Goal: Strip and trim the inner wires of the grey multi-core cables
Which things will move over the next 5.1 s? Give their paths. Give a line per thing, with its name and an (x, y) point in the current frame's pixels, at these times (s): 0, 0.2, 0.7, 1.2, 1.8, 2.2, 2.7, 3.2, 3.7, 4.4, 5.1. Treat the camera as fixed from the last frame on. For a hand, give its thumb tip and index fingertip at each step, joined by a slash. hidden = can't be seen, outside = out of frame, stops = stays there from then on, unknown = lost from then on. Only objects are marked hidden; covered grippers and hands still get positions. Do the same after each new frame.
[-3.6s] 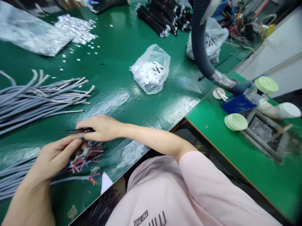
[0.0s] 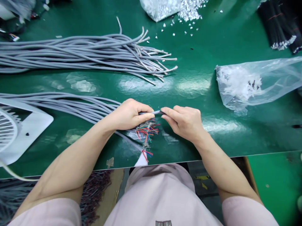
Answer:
grey multi-core cable: (156, 112) (156, 113) (155, 115) (154, 121) (155, 119) (154, 120) (153, 122) (150, 118) (152, 118) (154, 116) (154, 121)
small black snips: (163, 112) (164, 114) (175, 116) (165, 123) (168, 116) (170, 117) (163, 123) (162, 110) (167, 112) (170, 111) (166, 109)
left hand: (154, 116)/(153, 119) (155, 117)/(153, 120) (155, 118)/(153, 121) (152, 123)/(149, 128) (153, 121)/(153, 123) (153, 122)/(153, 124) (152, 124)/(151, 128) (149, 120)/(150, 120) (151, 121)/(151, 122) (152, 119)/(152, 122) (154, 124)/(150, 127)
right hand: (163, 116)/(163, 111) (163, 117)/(163, 113) (163, 120)/(160, 113) (162, 123)/(157, 123) (160, 117)/(160, 122) (159, 118)/(161, 123) (161, 124)/(160, 128) (154, 119)/(153, 125) (155, 117)/(159, 125) (156, 116)/(158, 121) (152, 118)/(158, 123)

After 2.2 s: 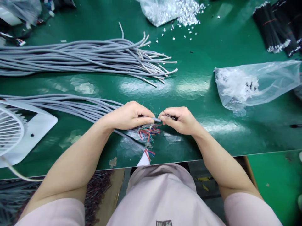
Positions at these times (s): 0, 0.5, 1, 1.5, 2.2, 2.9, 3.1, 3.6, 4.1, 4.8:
small black snips: (171, 117) (165, 123) (164, 111) (169, 112) (172, 112) (168, 110) (168, 110) (166, 116) stops
left hand: (155, 122)/(155, 124) (155, 124)/(153, 128) (152, 120)/(153, 121) (153, 121)/(153, 122) (155, 119)/(154, 122) (157, 124)/(152, 127) (156, 121)/(152, 122) (156, 118)/(152, 119) stops
right hand: (161, 118)/(162, 123) (162, 124)/(162, 128) (156, 119)/(155, 125) (157, 117)/(161, 125) (158, 117)/(160, 121) (155, 118)/(160, 123) (158, 114)/(156, 114) (166, 121)/(160, 110) (166, 119)/(160, 110) (166, 119)/(155, 115)

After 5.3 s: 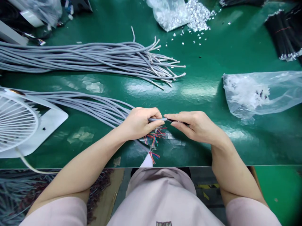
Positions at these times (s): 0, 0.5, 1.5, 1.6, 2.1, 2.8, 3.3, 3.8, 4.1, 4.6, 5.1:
grey multi-core cable: (161, 119) (161, 118) (160, 116) (161, 116) (160, 117) (160, 123) (161, 122) (160, 127) (161, 129) (160, 128) (158, 123)
small black snips: (176, 121) (174, 119) (171, 118) (172, 118) (178, 119) (175, 120) (175, 116) (169, 127) (170, 125) (169, 124) (172, 117)
left hand: (164, 122)/(160, 123) (160, 122)/(160, 122) (158, 119)/(156, 120) (159, 120)/(156, 120) (158, 119)/(156, 122) (158, 124)/(156, 126) (158, 124)/(158, 124) (161, 127)/(157, 131) (161, 131)/(156, 133) (161, 129)/(156, 131) (159, 126)/(158, 127)
right hand: (173, 124)/(164, 117) (172, 122)/(164, 116) (170, 120)/(165, 114) (169, 121)/(165, 115) (169, 123)/(164, 115) (165, 121)/(171, 128) (165, 120)/(170, 127) (166, 129)/(162, 131) (165, 129)/(165, 135) (163, 127)/(168, 132) (163, 120)/(168, 128)

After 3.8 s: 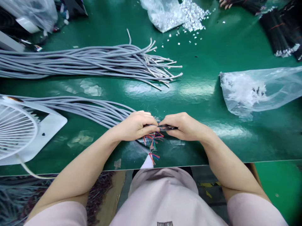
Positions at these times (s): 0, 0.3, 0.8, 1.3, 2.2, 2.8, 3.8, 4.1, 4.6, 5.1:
grey multi-core cable: (159, 128) (160, 130) (159, 128) (157, 124) (158, 118) (158, 119) (156, 122) (158, 115) stops
small black snips: (168, 127) (169, 126) (167, 125) (170, 118) (171, 121) (170, 120) (165, 122) (180, 117) (176, 117) (175, 117)
left hand: (160, 128)/(156, 132) (159, 132)/(155, 134) (159, 130)/(155, 132) (157, 127)/(157, 127) (157, 121)/(155, 122) (158, 121)/(155, 121) (157, 123)/(156, 123) (158, 117)/(156, 117) stops
right hand: (165, 129)/(161, 132) (163, 130)/(164, 136) (162, 127)/(166, 133) (161, 121)/(166, 129) (171, 125)/(166, 116) (170, 123)/(165, 115) (162, 126)/(161, 121) (176, 121)/(170, 111) (172, 120)/(168, 111) (171, 120)/(168, 111)

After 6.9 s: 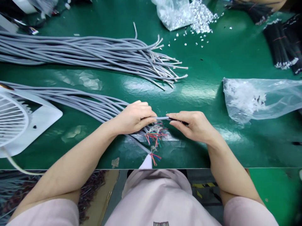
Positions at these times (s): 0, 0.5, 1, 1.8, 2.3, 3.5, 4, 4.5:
right hand: (172, 123)/(166, 117) (174, 124)/(167, 115) (177, 122)/(170, 113) (172, 120)/(167, 114) (172, 123)/(167, 120) (172, 122)/(175, 132) (167, 121)/(170, 128) (172, 122)/(164, 117)

